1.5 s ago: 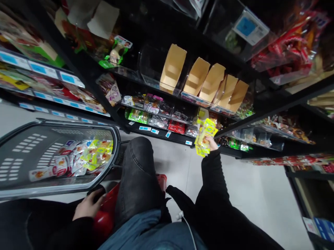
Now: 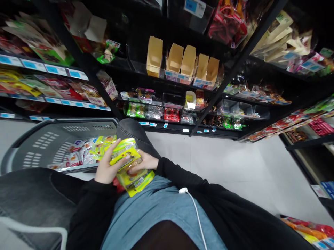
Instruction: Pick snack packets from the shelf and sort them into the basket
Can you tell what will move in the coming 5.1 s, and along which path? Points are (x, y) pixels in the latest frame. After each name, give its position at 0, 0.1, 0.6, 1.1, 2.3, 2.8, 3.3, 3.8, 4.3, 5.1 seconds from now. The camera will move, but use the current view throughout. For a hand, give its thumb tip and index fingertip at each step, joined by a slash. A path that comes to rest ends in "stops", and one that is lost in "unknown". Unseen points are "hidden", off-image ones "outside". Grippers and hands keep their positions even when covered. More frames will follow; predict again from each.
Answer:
bunch of yellow snack packets: (130, 165) (132, 167) (133, 169) (77, 156) (40, 159) (43, 158) (60, 156) (66, 156) stops
yellow snack packet: hidden hidden hidden hidden hidden hidden hidden (68, 140) (92, 124) (88, 124)
right hand: (126, 176)/(128, 156) (127, 174)/(133, 156) (135, 161)/(138, 157) (77, 150)/(83, 146) (83, 124)/(84, 129) (86, 123)/(90, 129) (72, 137)/(78, 136) (74, 135)/(80, 135) (89, 122)/(84, 129) unknown

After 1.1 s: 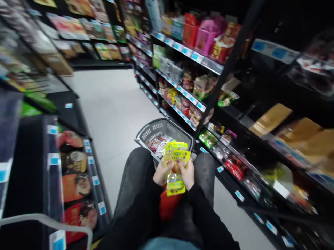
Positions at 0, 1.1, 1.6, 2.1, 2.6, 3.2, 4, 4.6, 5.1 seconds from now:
bunch of yellow snack packets: (176, 167) (160, 148) (161, 148) (166, 151) (167, 154) (168, 153) (167, 153) (166, 152) (165, 152)
yellow snack packet: hidden hidden hidden hidden (175, 144) (193, 144) (190, 141) (188, 139) (186, 138)
left hand: (174, 165)/(171, 155) (162, 147)/(159, 142) (162, 147)/(162, 144) (166, 149)/(163, 145) (171, 155)/(167, 147) (171, 155)/(167, 146) (170, 154)/(167, 147) (169, 153)/(166, 146) (168, 152)/(164, 146)
right hand: (178, 162)/(181, 159) (188, 140)/(186, 143) (190, 141)/(188, 145) (178, 144)/(179, 143) (180, 143)/(181, 144) (192, 140)/(187, 144) unknown

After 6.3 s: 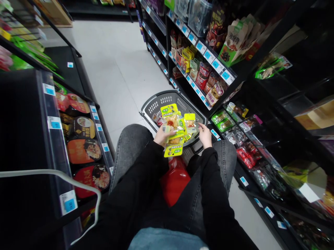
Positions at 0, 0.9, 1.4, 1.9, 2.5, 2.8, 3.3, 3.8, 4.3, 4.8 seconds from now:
bunch of yellow snack packets: (173, 131) (176, 141) (177, 139) (177, 139) (177, 139) (177, 139) (173, 136) (176, 136) (179, 135) (175, 137)
yellow snack packet: hidden (192, 123) (207, 124) (212, 125) (212, 125) (209, 125) (192, 125) hidden hidden hidden
left hand: (178, 132)/(173, 124) (181, 139)/(176, 127) (181, 138)/(177, 126) (181, 138)/(177, 126) (181, 137)/(176, 127) (181, 138)/(176, 126) (176, 131)/(170, 124) (179, 135)/(174, 125) (181, 139)/(176, 125) (177, 135)/(176, 126)
right hand: (200, 127)/(198, 124) (198, 124)/(200, 125) (203, 124)/(201, 125) (204, 124)/(203, 127) (203, 123)/(204, 127) (202, 123)/(202, 125) (196, 128)/(198, 127) (183, 130)/(186, 130) (194, 124)/(196, 124) (201, 123)/(201, 121)

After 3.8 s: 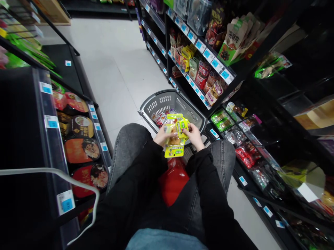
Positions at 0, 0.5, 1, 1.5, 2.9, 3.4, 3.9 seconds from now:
yellow snack packet: hidden (190, 123) (191, 123) (188, 125) (205, 127) (203, 128) hidden
left hand: (178, 134)/(173, 125) (179, 139)/(175, 124) (175, 134)/(175, 126) (178, 134)/(176, 134) (182, 141)/(184, 134) (177, 135)/(180, 131) (176, 134)/(171, 118)
right hand: (182, 129)/(185, 129) (193, 123)/(195, 124) (200, 122)/(200, 120) (199, 122)/(199, 120) (204, 122)/(201, 120) (205, 123)/(198, 122) unknown

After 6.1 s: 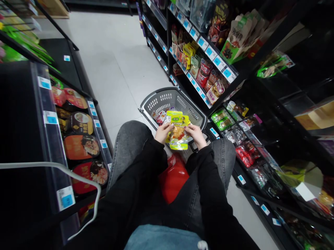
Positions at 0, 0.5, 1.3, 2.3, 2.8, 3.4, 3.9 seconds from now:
bunch of yellow snack packets: (178, 132) (179, 132) (180, 131) (168, 126) (176, 131) (182, 132) (182, 129)
left hand: (175, 125)/(174, 127) (176, 125)/(176, 125) (177, 126)/(176, 128) (169, 122)/(167, 124) (174, 124)/(177, 131) (182, 136)/(185, 130) (181, 130)/(179, 127)
right hand: (184, 128)/(185, 131) (185, 127)/(185, 129) (185, 126)/(186, 128) (199, 122)/(199, 125) (180, 129)/(179, 124) (187, 124)/(190, 122) (188, 124)/(190, 121)

